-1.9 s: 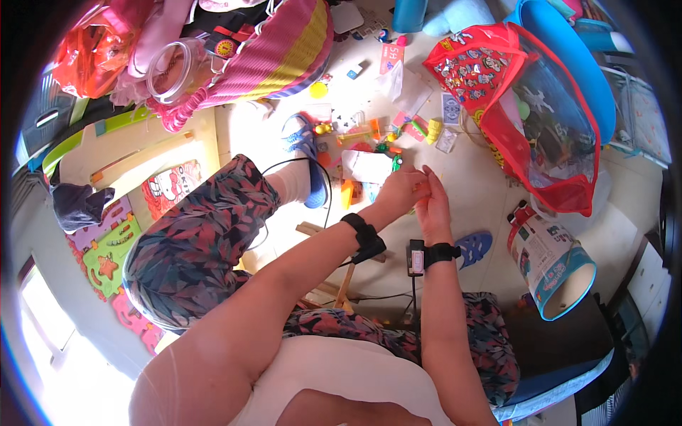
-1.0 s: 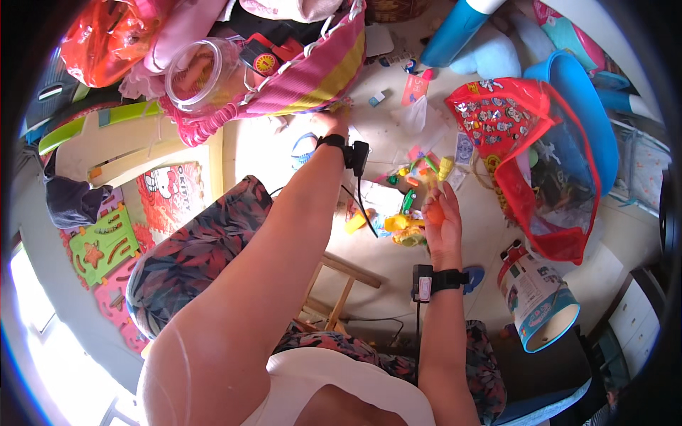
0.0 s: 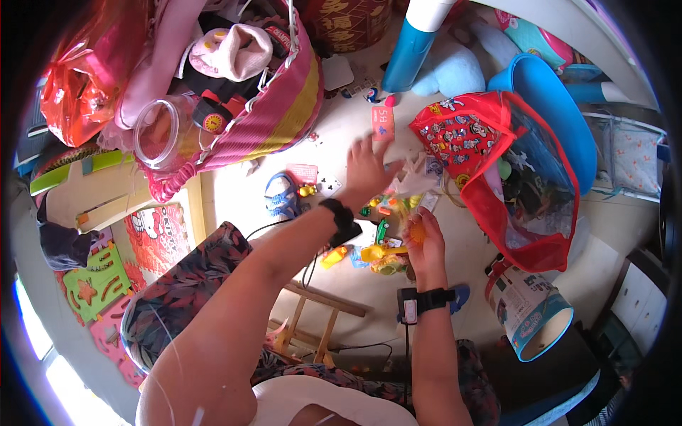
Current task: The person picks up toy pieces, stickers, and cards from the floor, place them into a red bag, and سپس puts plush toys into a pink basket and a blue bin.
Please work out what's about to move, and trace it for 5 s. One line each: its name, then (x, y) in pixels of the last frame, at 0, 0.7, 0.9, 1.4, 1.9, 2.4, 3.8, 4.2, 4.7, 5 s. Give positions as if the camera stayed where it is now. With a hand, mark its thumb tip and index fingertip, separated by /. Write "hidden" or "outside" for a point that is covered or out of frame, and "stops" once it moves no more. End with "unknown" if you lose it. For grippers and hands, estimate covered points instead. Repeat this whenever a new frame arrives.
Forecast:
orange toy fruit slice: (417, 232) (414, 235) (406, 231) (404, 227) (377, 215) (413, 238) (426, 236) (426, 239) (412, 238) (412, 232)
small metal toy bowl: hidden hidden hidden hidden (289, 69) (376, 163) stops
white tissue: (413, 176) (438, 216) stops
left hand: (400, 160)/(392, 135) (392, 131)/(377, 100) (351, 60)/(318, 46) (340, 73)/(316, 51) (292, 76)/(291, 72) (350, 56)/(352, 42) (380, 119)/(386, 103) (320, 150)/(296, 143) (236, 142)/(210, 137) (243, 159)/(225, 165)
right hand: (427, 211)/(421, 206) (425, 215)/(421, 209) (417, 213)/(413, 207) (414, 208)/(409, 202) (385, 192)/(380, 186) (425, 217)/(420, 211) (436, 220)/(429, 213) (438, 222)/(429, 215) (422, 218)/(413, 211) (421, 210)/(413, 203)

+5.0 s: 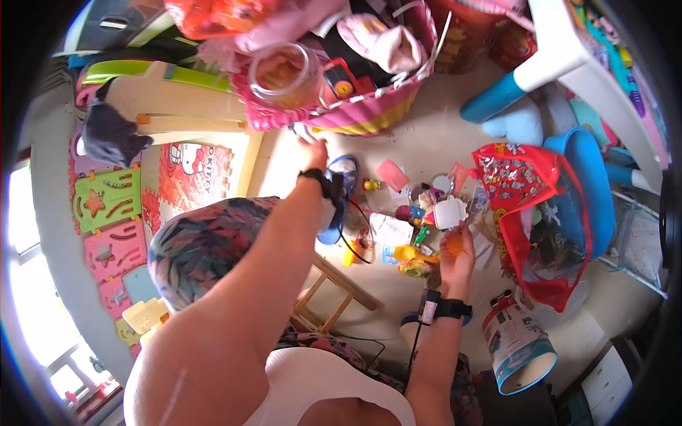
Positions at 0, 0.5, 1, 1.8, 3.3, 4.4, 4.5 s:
orange toy fruit slice: (454, 245) (480, 268) hidden hidden (470, 258) hidden hidden
black and white toy gun: (304, 133) (414, 239) (571, 236) (546, 209) hidden hidden hidden
red-backed playing cards: (392, 176) (392, 176) (392, 176) hidden (401, 177) (439, 235) (444, 237)
left hand: (317, 131)/(296, 130) (415, 258)/(421, 251) (544, 180)/(552, 172) (554, 196)/(551, 193) (388, 174)/(396, 156) (432, 232)/(430, 219) (435, 231)/(432, 219)
right hand: (467, 228)/(462, 221) (499, 247)/(497, 243) (509, 250)/(531, 236) (521, 289)/(527, 291) (464, 243)/(469, 237) (438, 234)/(437, 231) (443, 234)/(441, 232)

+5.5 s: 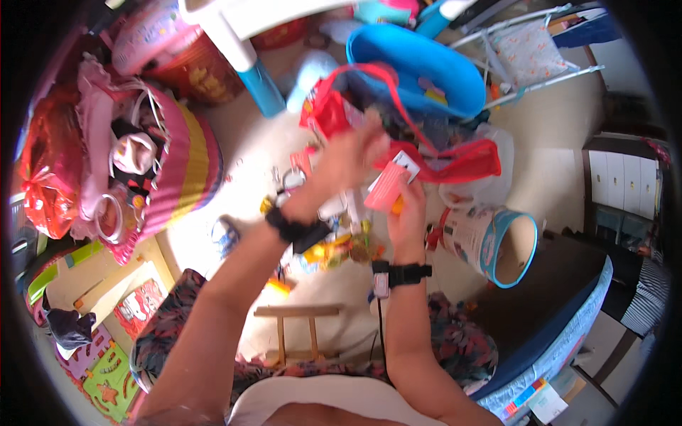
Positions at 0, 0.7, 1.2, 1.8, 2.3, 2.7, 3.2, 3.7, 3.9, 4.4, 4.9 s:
red cartoon-print bag: (400, 130) (400, 130) (400, 130) (400, 130) (400, 130) (391, 142) (387, 122) (386, 121) (385, 106) (389, 118) (389, 118)
orange toy fruit slice: (397, 204) (381, 89) (233, 78) (73, 194) outside hidden hidden hidden hidden hidden hidden
white square plastic lid: (324, 201) (324, 201) (324, 201) (324, 201) (324, 201) (324, 201) (324, 201) (324, 201) (324, 201) (324, 201) (338, 230)
left hand: (382, 145)/(378, 134) (375, 93)/(372, 86) (211, 88)/(227, 79) (65, 219)/(75, 193) outside (353, 113)/(365, 78) (288, 70)/(283, 65) (289, 88)/(323, 64) (306, 74)/(318, 54) (302, 185)/(294, 173) (336, 225)/(330, 213)
right hand: (405, 175)/(400, 164) (423, 81)/(390, 72) (385, 140)/(379, 161) (302, 274)/(301, 250) (341, 158)/(337, 162) (429, 183)/(455, 191) (502, 142)/(502, 146) (480, 147)/(481, 118) (475, 135)/(475, 102) (443, 164)/(452, 159) (345, 228)/(348, 224)

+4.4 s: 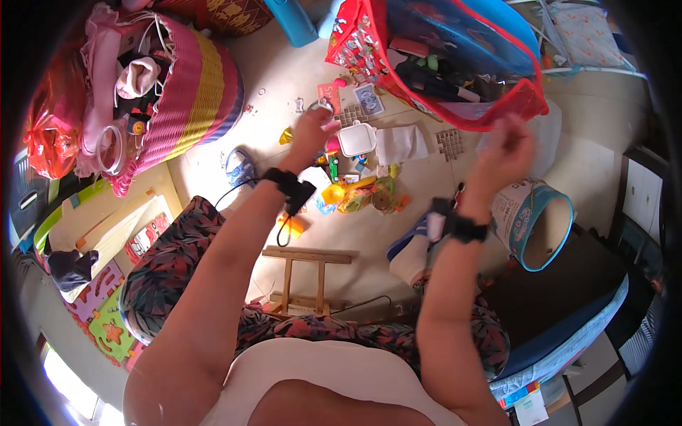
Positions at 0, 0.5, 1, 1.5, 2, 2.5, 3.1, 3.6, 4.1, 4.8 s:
white square plastic lid: (357, 138) (370, 173) (387, 169) (385, 169) (378, 164) (423, 138) (485, 158) (504, 151) (504, 112) (457, 16)
small metal toy bowl: (321, 110) (321, 110) (321, 110) (325, 112) (321, 129) (364, 127) (407, 110) (449, 131) outside hidden
small metal toy pot: (312, 136) (312, 136) (312, 136) (317, 136) (322, 135) (368, 131) (403, 105) (432, 120) outside hidden
gray plastic grid piece: (353, 115) (353, 115) (356, 126) (364, 162) (348, 160) (402, 136) (416, 165) (423, 162) (434, 89) (431, 74)
left hand: (336, 117)/(328, 104) (368, 166)/(364, 152) (358, 131)/(353, 118) (327, 113)/(316, 100) (323, 130)/(321, 127) (349, 124)/(355, 97) (386, 102)/(396, 72) (446, 78)/(452, 63) outside (451, 27)/outside
right hand: (499, 117)/(510, 115) (378, 171)/(382, 168) (394, 165)/(393, 156) (388, 162)/(390, 149) (381, 156)/(370, 144) (439, 133)/(417, 110) (534, 173)/(478, 96) (545, 172)/(522, 102) (537, 124)/(519, 81) (488, 117)/(490, 95)

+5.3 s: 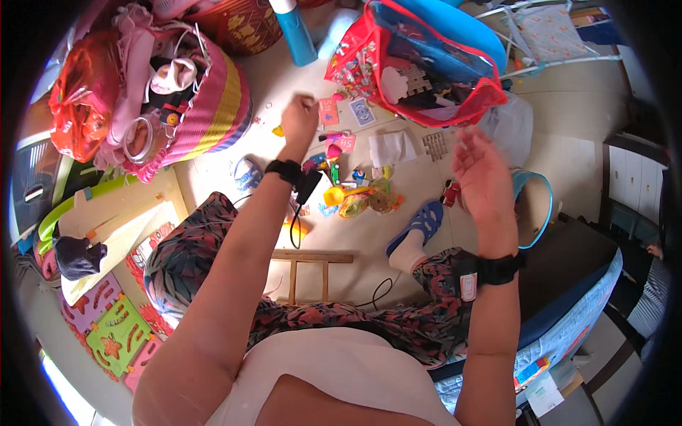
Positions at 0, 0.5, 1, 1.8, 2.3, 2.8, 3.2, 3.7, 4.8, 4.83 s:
blue-backed playing card: (362, 112) (365, 105) (380, 160) (369, 171) hidden hidden hidden hidden hidden hidden
pink 5H card: (328, 111) (328, 111) (328, 111) (334, 146) (389, 178) (405, 171) (386, 185) (428, 193) hidden hidden
pink 5H card: (342, 142) (342, 142) (342, 142) (342, 142) (351, 147) (314, 128) (388, 182) (429, 194) hidden hidden
yellow toy scoop: (336, 196) (336, 196) (336, 196) (336, 196) (336, 196) (336, 196) (341, 191) (346, 185) (350, 163) (350, 163)
left hand: (321, 97)/(315, 92) (379, 119)/(381, 119) (366, 145)/(366, 143) (332, 149)/(333, 149) (347, 145)/(349, 136) (312, 135)/(316, 132) (346, 190)/(347, 185) (364, 199)/(370, 186) (354, 179)/(344, 178) (348, 178)/(337, 177)
right hand: (476, 138)/(472, 128) (403, 162)/(399, 162) (379, 152)/(381, 147) (368, 161)/(371, 159) (385, 168)/(385, 167) (392, 164)/(399, 164) (381, 177)/(376, 175) (419, 186)/(422, 189) (404, 198)/(413, 195) (401, 196)/(411, 192)

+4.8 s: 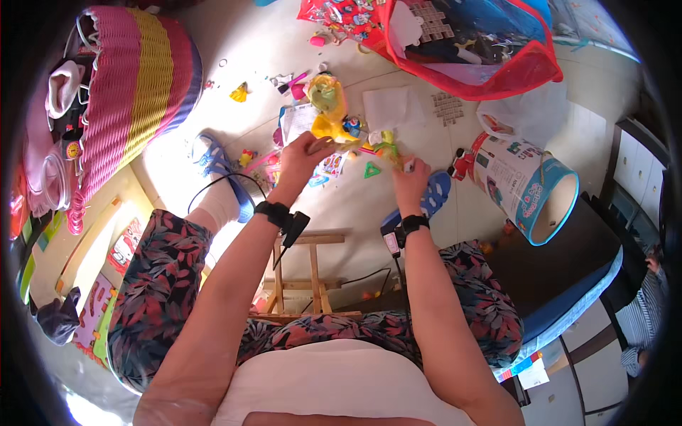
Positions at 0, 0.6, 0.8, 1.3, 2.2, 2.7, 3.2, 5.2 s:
pink 5H card: hidden hidden hidden hidden hidden (531, 120) (444, 36) hidden
red toy car: (460, 164) (460, 164) (467, 160) (444, 158) (430, 133) (528, 108) hidden hidden
brown round toy cookie: hidden (305, 147) (302, 132) (308, 139) (319, 140) (449, 28) hidden hidden
left hand: (328, 146)/(314, 146) (320, 133)/(317, 135) (308, 130)/(305, 130) (311, 135)/(308, 128) (323, 134)/(318, 135) (442, 32)/(426, 8) (317, 79)/(316, 71) (309, 83)/(309, 71)
right hand: (396, 162)/(408, 157) (425, 151)/(424, 150) (457, 157)/(470, 159) (437, 149)/(444, 153) (412, 132)/(431, 129) (498, 86)/(521, 82) (486, 107)/(499, 108) (364, 143)/(369, 133)

